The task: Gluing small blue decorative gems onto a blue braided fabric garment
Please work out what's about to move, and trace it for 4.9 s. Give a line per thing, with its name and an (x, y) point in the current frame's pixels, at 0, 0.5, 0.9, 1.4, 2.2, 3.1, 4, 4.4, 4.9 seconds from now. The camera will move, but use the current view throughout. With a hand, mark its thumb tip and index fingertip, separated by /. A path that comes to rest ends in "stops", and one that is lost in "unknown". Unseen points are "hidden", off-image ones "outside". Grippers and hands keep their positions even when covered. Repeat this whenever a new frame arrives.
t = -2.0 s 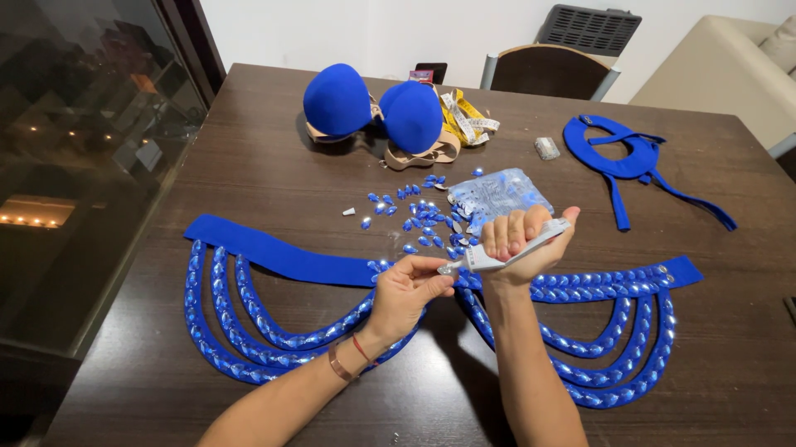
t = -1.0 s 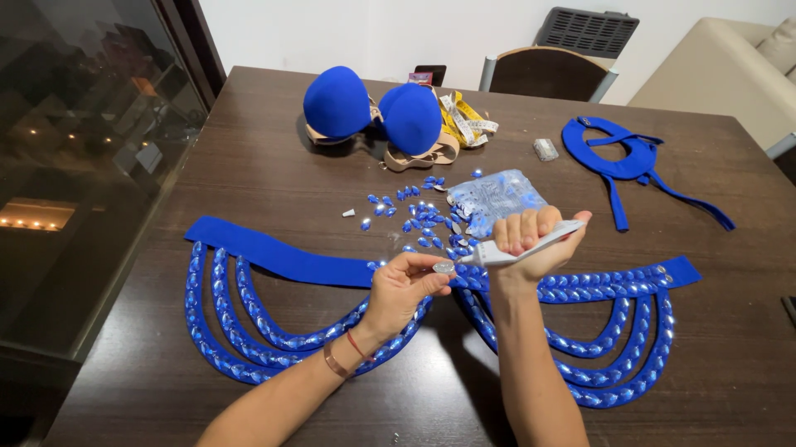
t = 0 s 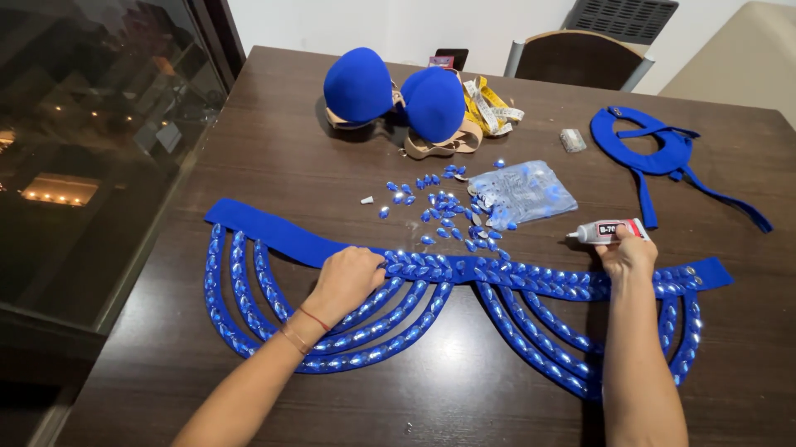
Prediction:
B-7000 glue tube: (609, 231) (618, 234) (629, 228) (645, 237) (629, 270) (623, 287) (526, 303) (529, 304) (562, 271)
blue teardrop gem: hidden hidden hidden hidden hidden hidden (492, 306) (491, 304) (477, 289)
left hand: (379, 269)/(369, 276) (380, 268)/(371, 276) (385, 270)/(378, 267) (382, 271)/(387, 270) (419, 208)/(416, 204) (465, 178)/(463, 183) (490, 310)/(493, 297) (494, 313)/(491, 293) (478, 300)/(458, 257)
right hand: (615, 226)/(626, 222) (625, 229)/(637, 226) (639, 225)/(646, 224) (659, 234)/(660, 233) (661, 258)/(646, 259) (677, 266)/(646, 273) (561, 261)/(530, 271) (576, 258)/(537, 270) (629, 234)/(587, 258)

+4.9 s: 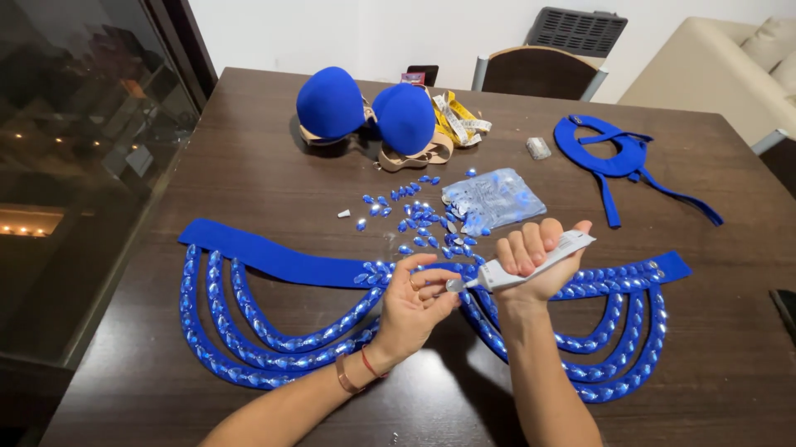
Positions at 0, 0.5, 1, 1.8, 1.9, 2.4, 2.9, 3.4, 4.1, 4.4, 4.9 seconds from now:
B-7000 glue tube: (530, 262) (517, 264) (519, 265) (525, 263) (523, 265) (544, 249) (520, 238) (541, 244) stops
blue teardrop gem: (454, 286) (453, 286) (453, 284) (451, 282) (451, 281) (450, 275) (388, 221) (419, 240) (413, 230) (409, 232) (366, 245)
left hand: (455, 296)/(434, 257) (455, 296)/(430, 259) (456, 293)/(429, 267) (456, 291)/(426, 265) (455, 290)/(426, 265) (452, 284)/(425, 261) (387, 220)/(371, 217) (413, 237)/(400, 228) (406, 231)/(415, 226) (396, 233)/(404, 230) (360, 245)/(359, 234)
right hand: (587, 224)/(551, 248) (579, 226)/(537, 252) (585, 228)/(539, 254) (591, 228)/(544, 253) (592, 228)/(545, 254) (609, 223)/(562, 240) (510, 227)/(527, 234) (427, 250)/(444, 220) (421, 231)/(440, 210) (415, 232)/(429, 215) (427, 274)/(428, 269)

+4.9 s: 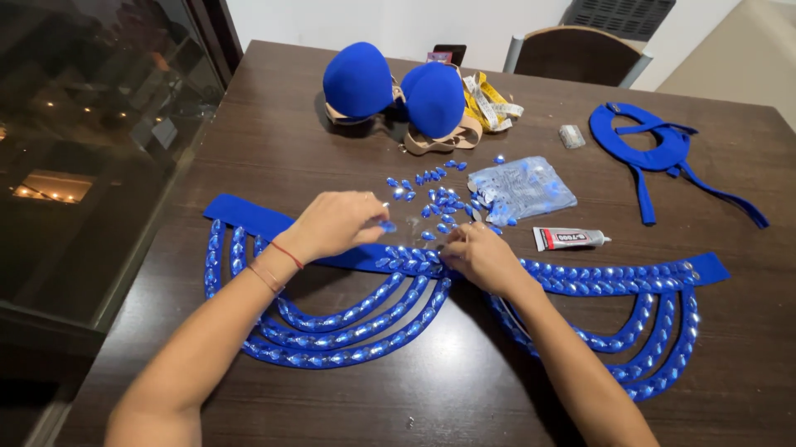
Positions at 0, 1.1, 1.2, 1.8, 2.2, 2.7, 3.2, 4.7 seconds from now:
blue teardrop gem: (387, 227) (378, 246) stops
left hand: (381, 227)/(380, 215) (373, 250)/(373, 242) (372, 250)/(374, 242) (372, 252)/(376, 245) (373, 253)/(379, 241) (377, 250)/(379, 246) (378, 228)/(383, 218) (494, 247)/(493, 248)
right hand: (447, 259)/(448, 254) (613, 239)/(589, 273) (614, 248)/(588, 279) (603, 255)/(578, 286) (604, 256)/(579, 286) (603, 254)/(578, 287) (624, 255)/(596, 285) (541, 264)/(525, 253)

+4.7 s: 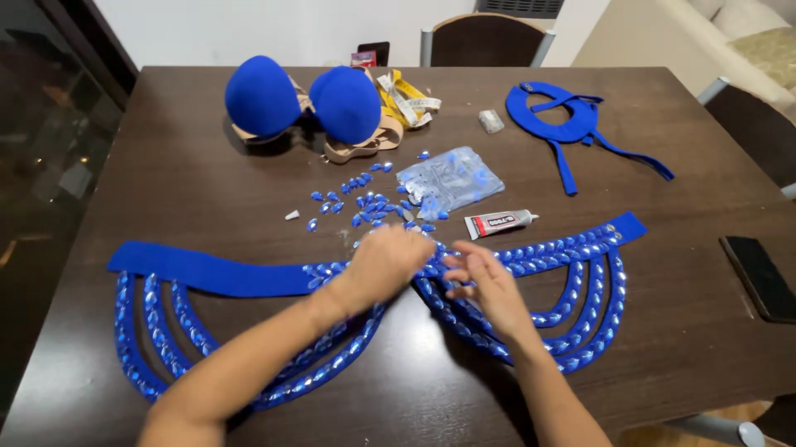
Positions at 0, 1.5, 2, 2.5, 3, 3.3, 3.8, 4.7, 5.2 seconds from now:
B-7000 glue tube: (500, 222) (494, 212) (510, 193) (473, 236) (467, 237) (466, 237) (465, 238) (496, 199) (522, 217)
blue teardrop gem: hidden (372, 372) (399, 263) (399, 261) (395, 262) (392, 261) (393, 262) (350, 245) (312, 254)
left hand: (426, 245)/(425, 246) (375, 377)/(369, 366) (404, 266)/(398, 252) (406, 268)/(400, 251) (403, 267)/(395, 248) (403, 265)/(394, 247) (403, 265)/(394, 247) (365, 250)/(354, 231) (316, 261)/(313, 249)
right hand: (473, 254)/(458, 246) (512, 210)/(502, 207) (552, 165)/(530, 173) (531, 189)/(497, 222) (529, 187)/(491, 225) (530, 187)/(492, 226) (532, 189)/(490, 228) (508, 163)/(492, 177) (453, 213)/(463, 197)

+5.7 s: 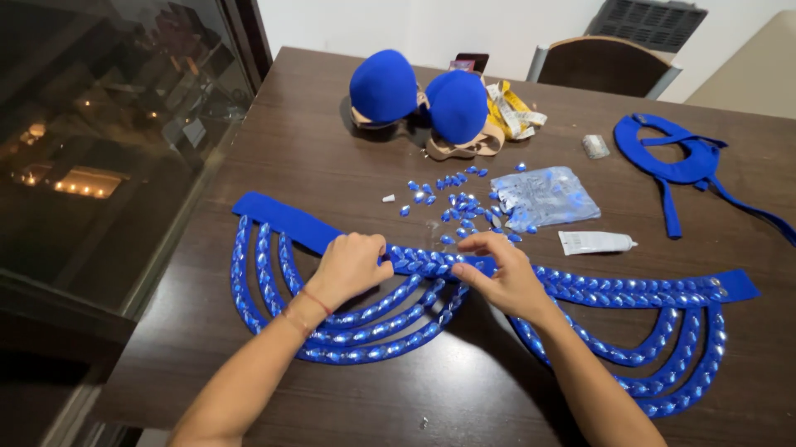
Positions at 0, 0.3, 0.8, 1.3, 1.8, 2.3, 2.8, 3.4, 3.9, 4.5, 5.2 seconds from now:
B-7000 glue tube: (596, 242) (596, 242) (596, 242) (596, 242) (596, 242) (596, 242) (596, 242) (596, 242) (596, 242) (613, 201) (551, 223)
blue teardrop gem: hidden hidden hidden hidden hidden hidden hidden hidden (458, 339) (455, 270) (474, 242)
left hand: (391, 262)/(375, 255) (391, 268)/(374, 259) (388, 269)/(381, 256) (381, 261)/(392, 246) (384, 266)/(388, 264) (382, 262)/(387, 255) (352, 209)/(358, 200) (456, 311)/(456, 305) (458, 344)/(454, 337) (457, 280)/(453, 262) (475, 252)/(468, 234)
right hand: (455, 267)/(461, 244) (464, 279)/(470, 256) (470, 286)/(476, 264) (469, 289)/(476, 265) (473, 291)/(479, 267) (498, 226)/(498, 213) (468, 213)/(466, 205) (460, 307)/(460, 290) (528, 311)/(514, 279) (592, 203)/(621, 172) (611, 191)/(577, 216)

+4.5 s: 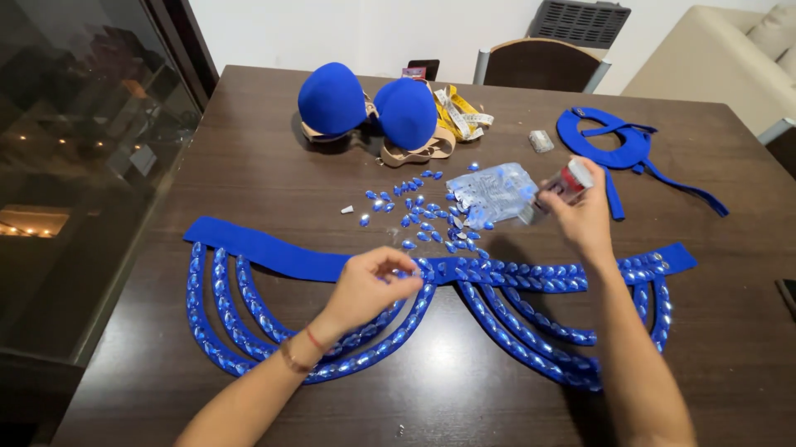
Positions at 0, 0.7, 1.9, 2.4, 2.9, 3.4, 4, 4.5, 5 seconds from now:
B-7000 glue tube: (557, 191) (498, 218) (489, 226) (488, 227) (540, 195) (560, 231) stops
blue teardrop gem: (417, 273) (433, 244) (427, 240) (425, 238) (418, 233) (420, 232) (410, 231) (386, 234) (361, 245)
left hand: (420, 283)/(415, 265) (435, 254)/(427, 236) (430, 249)/(421, 232) (427, 248)/(419, 231) (424, 242)/(414, 225) (423, 240)/(413, 227) (415, 238)/(407, 222) (368, 243)/(377, 242) (354, 247)/(352, 238)
right hand: (541, 195)/(564, 163) (552, 182)/(525, 209) (554, 182)/(518, 215) (554, 183)/(518, 216) (602, 151)/(553, 170) (483, 205)/(489, 181) (414, 232)/(410, 220) (392, 233)/(387, 242) (395, 239)/(385, 244)

